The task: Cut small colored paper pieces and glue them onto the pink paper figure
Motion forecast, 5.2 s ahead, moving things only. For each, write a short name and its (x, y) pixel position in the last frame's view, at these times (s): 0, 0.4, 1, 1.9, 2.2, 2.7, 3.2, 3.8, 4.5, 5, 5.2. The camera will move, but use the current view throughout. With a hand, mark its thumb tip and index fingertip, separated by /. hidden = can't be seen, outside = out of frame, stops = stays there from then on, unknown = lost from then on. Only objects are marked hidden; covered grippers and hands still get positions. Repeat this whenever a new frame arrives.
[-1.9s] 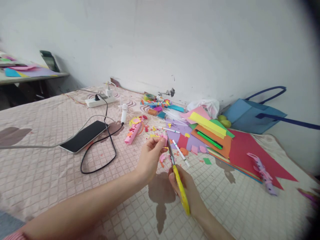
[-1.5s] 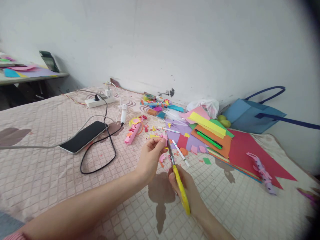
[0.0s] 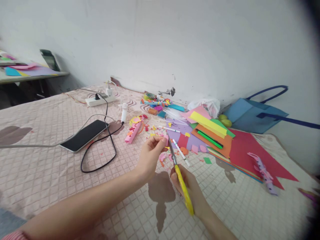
scissors with yellow and red handles: (178, 171) (178, 172) (178, 172) (188, 166) (194, 164) (195, 163) (196, 165) (196, 165) (202, 159) (182, 172) (180, 173)
small pink paper piece: (166, 140) (166, 141) (165, 139) (171, 145) (176, 158) (179, 162) (181, 159) (187, 172) (180, 163) (171, 143) (168, 141)
left hand: (166, 139)/(168, 142) (166, 139)/(168, 142) (167, 138)/(167, 142) (171, 143)/(169, 148) (178, 154)/(175, 159) (181, 160)/(178, 165) (183, 159)/(181, 164) (189, 168)/(192, 170) (184, 167)/(179, 169) (172, 143)/(170, 148) (170, 141)/(169, 146)
right hand: (169, 172)/(176, 181) (168, 172)/(176, 182) (168, 174)/(177, 182) (175, 168)/(181, 175) (177, 167)/(178, 165) (179, 166)/(181, 165) (184, 161)/(180, 169) (184, 168)/(186, 172) (184, 163)/(187, 163) (177, 172)/(175, 183) (172, 173)/(173, 184)

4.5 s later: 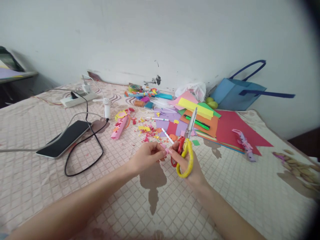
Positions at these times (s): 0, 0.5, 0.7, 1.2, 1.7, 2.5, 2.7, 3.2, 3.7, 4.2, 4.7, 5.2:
scissors with yellow and red handles: (186, 143) (168, 158) (166, 159) (165, 160) (165, 160) (165, 160) (165, 160) (166, 160) (173, 153) (180, 147) (184, 144) (183, 144)
small pink paper piece: (166, 149) (153, 132) (151, 130) (150, 130) (150, 131) (150, 131) (150, 131) (149, 129) (155, 133) (166, 157) (167, 152) (165, 150)
left hand: (169, 153)/(165, 156) (154, 132)/(154, 138) (152, 130)/(153, 135) (151, 130)/(152, 135) (151, 130)/(151, 135) (150, 130)/(152, 135) (150, 130)/(152, 134) (150, 129)/(151, 134) (155, 132)/(154, 138) (168, 157)/(165, 160) (169, 151)/(165, 155) (167, 150)/(165, 153)
right hand: (170, 149)/(174, 149) (163, 158)/(163, 169) (158, 160)/(162, 171) (157, 161)/(164, 171) (156, 161)/(164, 170) (157, 163)/(164, 170) (157, 163)/(164, 170) (156, 163)/(165, 171) (166, 151)/(170, 164) (167, 155)/(171, 155) (170, 151)/(175, 152) (169, 151)/(173, 153)

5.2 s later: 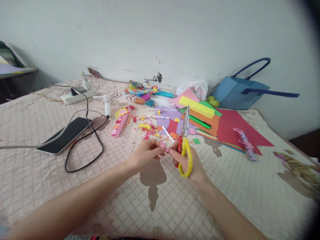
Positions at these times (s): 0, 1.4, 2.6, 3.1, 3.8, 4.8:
scissors with yellow and red handles: (184, 143) (171, 155) (170, 157) stops
small pink paper piece: (166, 148) (153, 129) (151, 128) stops
left hand: (167, 148)/(165, 151) (156, 130)/(153, 133) (154, 128)/(152, 132) stops
right hand: (169, 149)/(174, 151) (164, 157)/(165, 164) (162, 159)/(166, 164) (161, 158)/(168, 164) (161, 160)/(169, 165) (163, 160)/(170, 165)

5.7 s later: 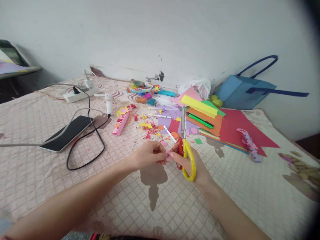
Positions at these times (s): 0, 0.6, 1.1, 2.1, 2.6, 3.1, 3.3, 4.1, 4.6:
scissors with yellow and red handles: (185, 145) (185, 145) (178, 157) (180, 162) stops
small pink paper piece: (168, 155) (166, 149) (156, 130) (157, 134) stops
left hand: (170, 157)/(166, 159) (169, 150)/(165, 153) (158, 132)/(155, 136) (158, 134)/(155, 137) stops
right hand: (170, 153)/(174, 154) (173, 148)/(175, 155) (169, 161)/(175, 167) (170, 167)/(180, 170) (170, 167)/(179, 170) (171, 166)/(179, 170) (172, 167)/(180, 171) (172, 166)/(181, 170) (173, 169)/(181, 171)

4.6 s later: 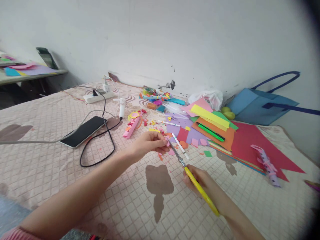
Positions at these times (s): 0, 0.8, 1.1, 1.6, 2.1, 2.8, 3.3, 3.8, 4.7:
right hand: (181, 180)/(190, 184) (180, 178)/(189, 184) (179, 178)/(190, 184) (180, 180)/(189, 184) (179, 177)/(186, 182) (178, 177)/(185, 182) stops

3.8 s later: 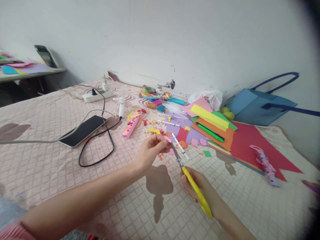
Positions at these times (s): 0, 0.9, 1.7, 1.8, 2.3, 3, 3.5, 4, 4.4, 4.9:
right hand: (176, 176)/(184, 183) (176, 176)/(186, 183) (176, 177)/(185, 184) (177, 176)/(185, 184) (181, 176)/(187, 185) (180, 179)/(190, 186) stops

